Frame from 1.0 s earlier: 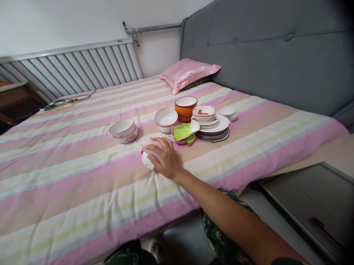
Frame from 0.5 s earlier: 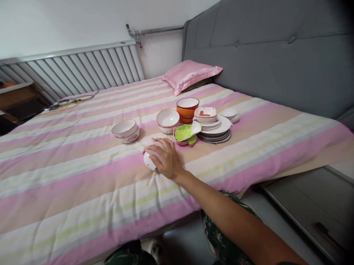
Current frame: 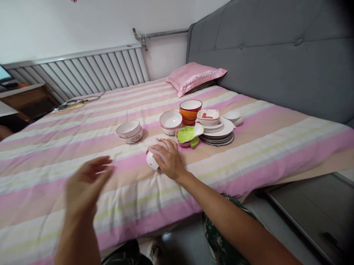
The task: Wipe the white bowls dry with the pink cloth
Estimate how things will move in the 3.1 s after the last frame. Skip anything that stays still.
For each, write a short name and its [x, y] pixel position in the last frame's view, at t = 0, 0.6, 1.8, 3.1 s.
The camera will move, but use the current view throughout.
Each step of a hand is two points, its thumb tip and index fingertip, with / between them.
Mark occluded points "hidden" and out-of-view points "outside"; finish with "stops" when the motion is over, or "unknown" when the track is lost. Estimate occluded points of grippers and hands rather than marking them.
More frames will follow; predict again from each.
white bowl with red pattern: [154, 158] [153, 160] [153, 170] [152, 170]
pale pink cloth: [160, 148] [160, 150] [160, 160] [161, 163]
left hand: [118, 166]/[110, 158] [164, 167]/[150, 149] [159, 175]/[147, 162] [154, 179]/[148, 159]
right hand: [155, 155]/[151, 146] [155, 156]/[152, 147] [158, 165]/[154, 155] [169, 173]/[154, 156]

